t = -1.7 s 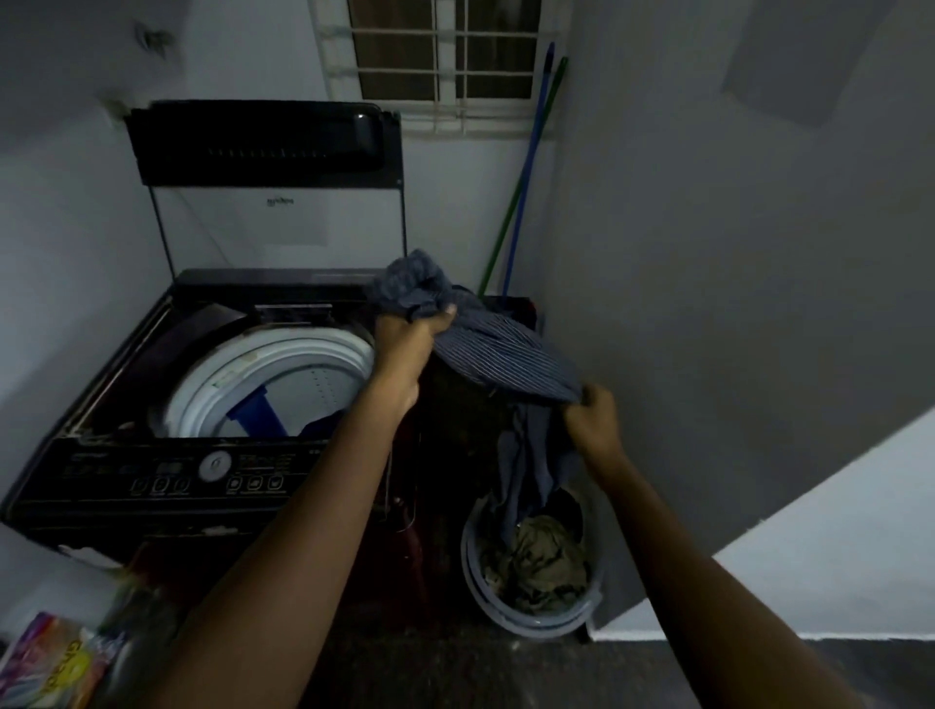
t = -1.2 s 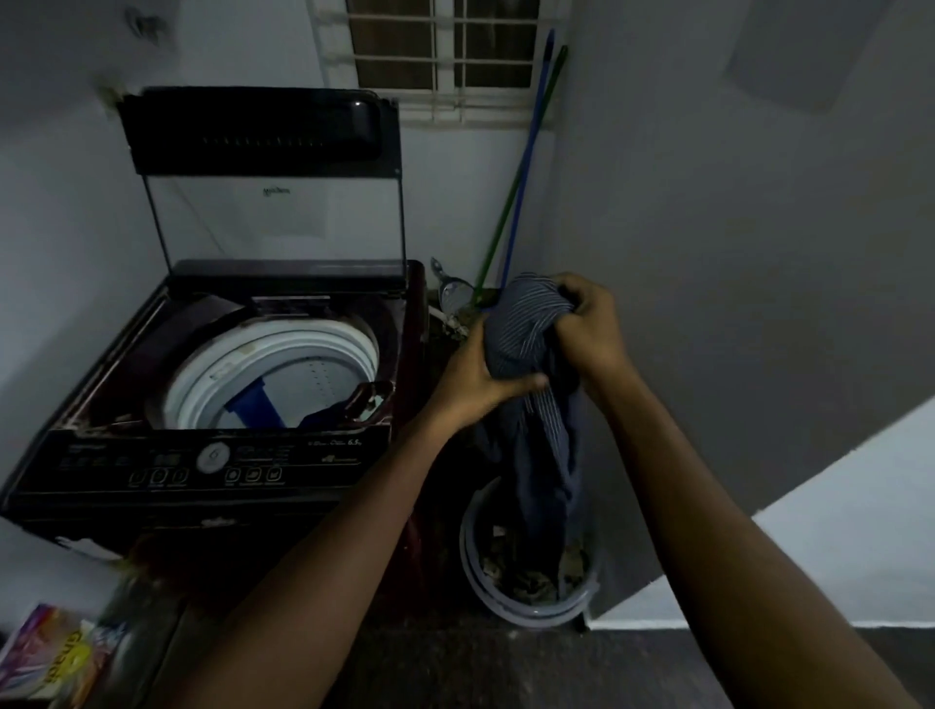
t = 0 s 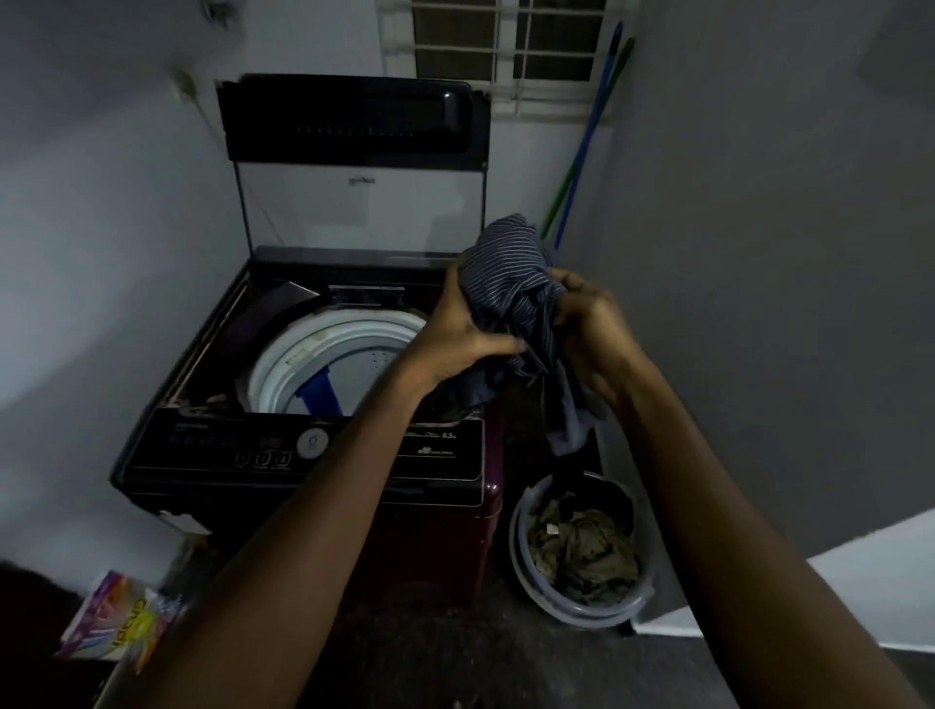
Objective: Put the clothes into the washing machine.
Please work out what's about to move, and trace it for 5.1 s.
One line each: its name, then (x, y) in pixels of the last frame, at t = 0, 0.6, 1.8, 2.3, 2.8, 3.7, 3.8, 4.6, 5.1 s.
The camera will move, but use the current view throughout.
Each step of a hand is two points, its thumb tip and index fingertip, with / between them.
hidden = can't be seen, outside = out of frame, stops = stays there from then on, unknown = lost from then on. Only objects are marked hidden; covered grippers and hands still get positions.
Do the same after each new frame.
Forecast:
blue striped shirt: (517, 314) (455, 297) (359, 419) stops
khaki garment with white tag: (583, 551) (583, 551) (583, 551) (583, 551) (583, 551) (583, 551) (583, 551) (574, 540) (615, 496)
left hand: (520, 344)/(479, 260) (446, 280)/(413, 249) (341, 363)/(343, 343) (426, 373)/(427, 350) (532, 432)/(530, 407) (593, 471)/(590, 450) (598, 481)/(593, 458) (571, 550)/(566, 535) (638, 500)/(606, 462)
right hand: (545, 309)/(527, 280) (498, 365)/(506, 345) (395, 366)/(391, 361) (469, 360)/(458, 346) (579, 428)/(570, 412) (639, 489)/(633, 479) (640, 503)/(635, 489) (607, 543)/(603, 537) (669, 457)/(666, 451)

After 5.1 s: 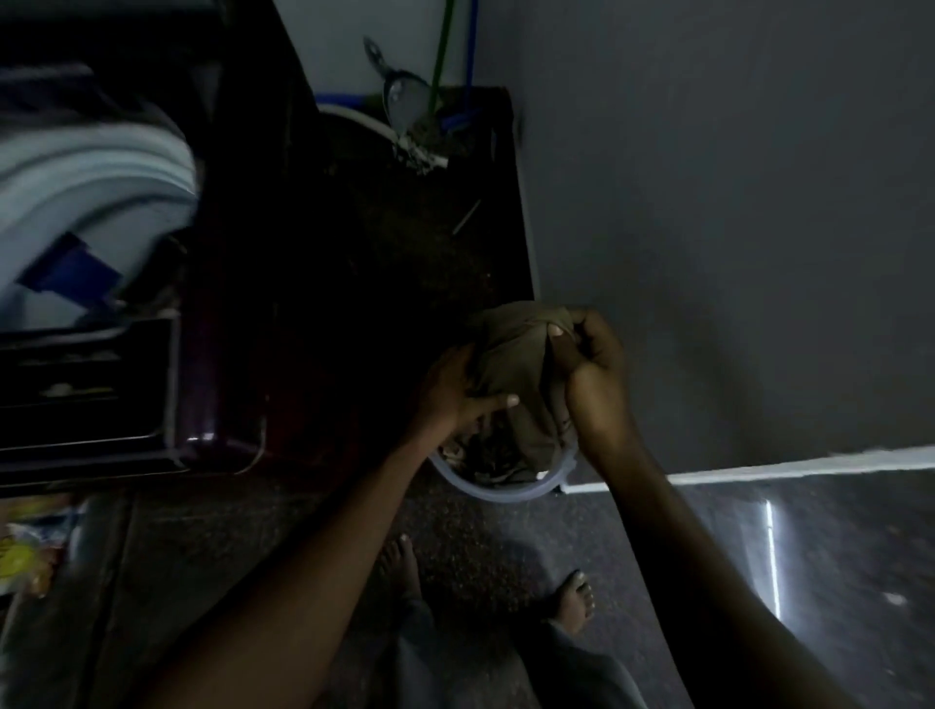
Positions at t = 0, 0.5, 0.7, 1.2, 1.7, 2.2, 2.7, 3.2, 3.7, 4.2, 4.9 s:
khaki garment with white tag: (522, 373) (541, 238) (523, 223) (426, 207) (337, 151) (187, 175) (97, 203) (155, 287) stops
left hand: (520, 396)/(485, 340) (536, 194)/(521, 132) (477, 59)/outside (214, 38)/outside (161, 58)/outside outside outside outside (141, 170)/(160, 154) (456, 331)/(453, 301) (506, 427)/(499, 429)
right hand: (555, 333)/(544, 326) (715, 61)/(715, 17) (649, 180)/(661, 119) (482, 198)/(488, 183) (244, 52)/outside (57, 139)/outside outside (73, 179)/(70, 146) (227, 160)/(192, 135) (542, 316)/(503, 295) (551, 439)/(540, 423)

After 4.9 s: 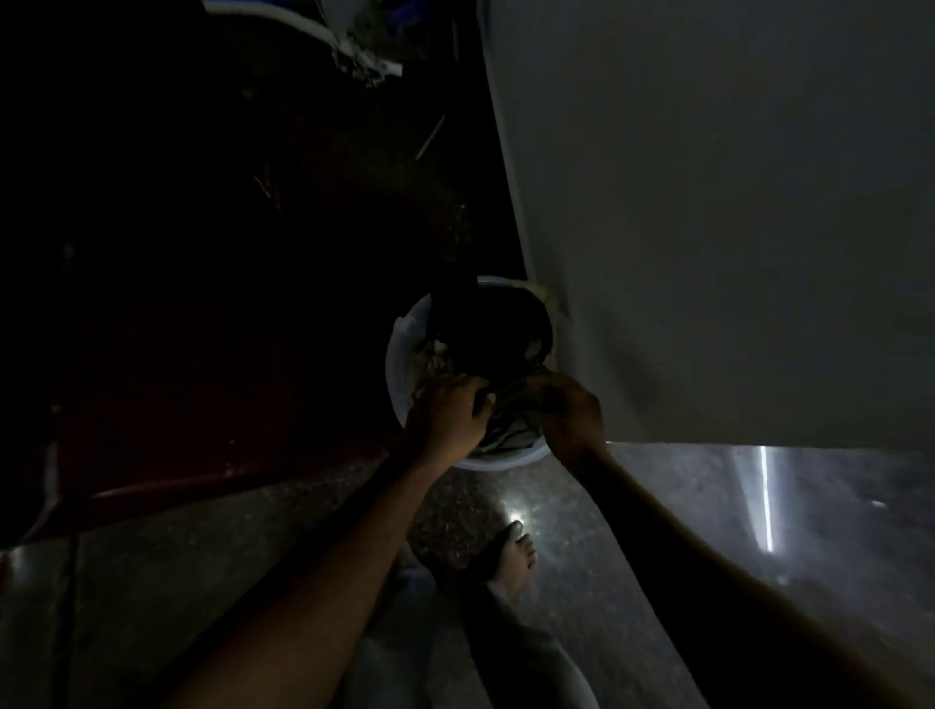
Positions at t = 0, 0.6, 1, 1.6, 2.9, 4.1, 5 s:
olive green garment: (511, 420) (508, 418) (528, 362) outside hidden hidden outside
left hand: (491, 394)/(483, 395) (479, 423)/(472, 404) (519, 395)/(500, 368) (485, 290)/(403, 231) unknown
right hand: (550, 403)/(534, 383) (535, 399)/(533, 386) (562, 300)/(545, 306) unknown

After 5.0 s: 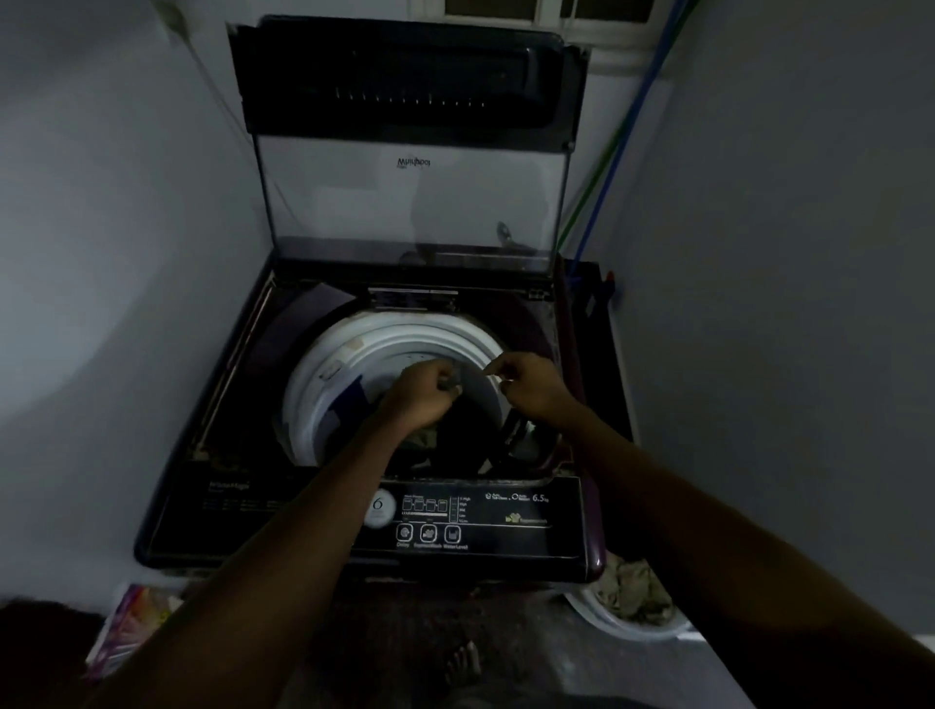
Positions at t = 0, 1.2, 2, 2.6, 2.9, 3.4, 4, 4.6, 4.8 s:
dark navy drawstring pants: (653, 526) (653, 526) (653, 526) (650, 513) (707, 509) (809, 484) (818, 477) (757, 453) (793, 486)
left hand: (457, 387)/(455, 376) (762, 499)/(744, 474) (630, 531)/(618, 527) (628, 536)/(617, 526) (698, 542)/(666, 491) (800, 501)/(754, 451) (848, 451)/(812, 413) (687, 374)/(733, 368) (750, 394)/(788, 366)
right hand: (504, 384)/(490, 377) (799, 510)/(784, 505) (645, 541)/(649, 532) (675, 527)/(672, 527) (747, 508)/(745, 512) (895, 482)/(876, 479) outside outside/(913, 442) (912, 419)/(901, 406)

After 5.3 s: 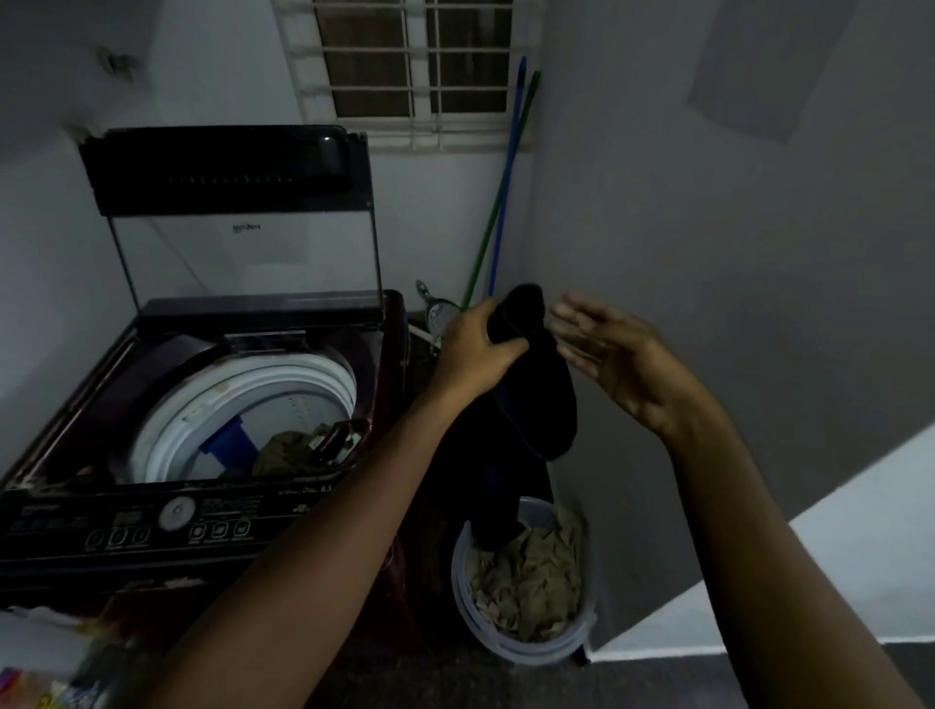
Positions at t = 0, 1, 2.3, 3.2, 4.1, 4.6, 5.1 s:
dark navy drawstring pants: (519, 402) (556, 426) (508, 378) (465, 345) (319, 341) (274, 385) (290, 465)
left hand: (519, 340)/(516, 315) (511, 418)/(498, 344) (478, 385)/(442, 317) (449, 314)/(403, 288) (282, 324)/(254, 311) (227, 358)/(215, 349) (222, 413)/(221, 395)
right hand: (579, 328)/(566, 300) (563, 356)/(552, 352) (527, 352)/(522, 337) (498, 456)/(490, 447) (318, 311)/(334, 309) (259, 352)/(276, 346) (277, 419)/(281, 414)

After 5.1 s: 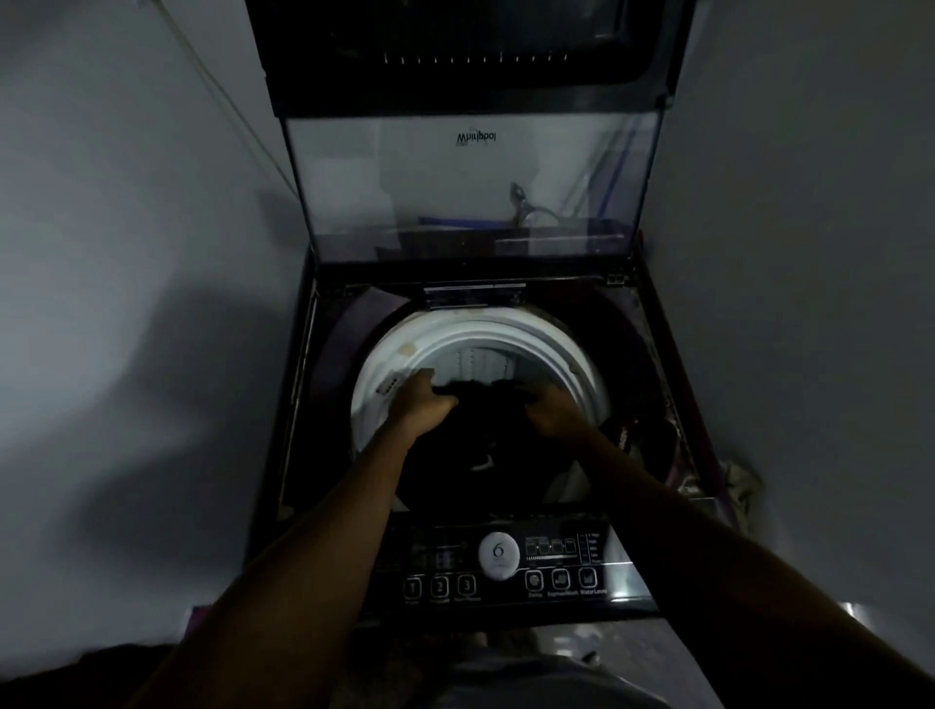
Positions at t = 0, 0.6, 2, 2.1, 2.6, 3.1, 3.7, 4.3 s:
dark navy drawstring pants: (482, 436) (455, 425) stops
large beige cloth: (738, 490) (738, 490) (738, 490) (738, 490) (738, 490) (751, 537) (916, 552) outside
left hand: (454, 398)/(433, 370) (572, 420)/(563, 389) (819, 496)/(806, 467) (806, 503)/(792, 478) (703, 535)/(680, 520) (684, 525)/(667, 508) (785, 510)/(766, 494) outside
right hand: (527, 408)/(517, 396) (625, 417)/(610, 406) (886, 508)/(866, 495) (866, 517)/(847, 512) (729, 529)/(723, 517) (731, 528)/(727, 519) (857, 505)/(852, 504) outside/(933, 490)

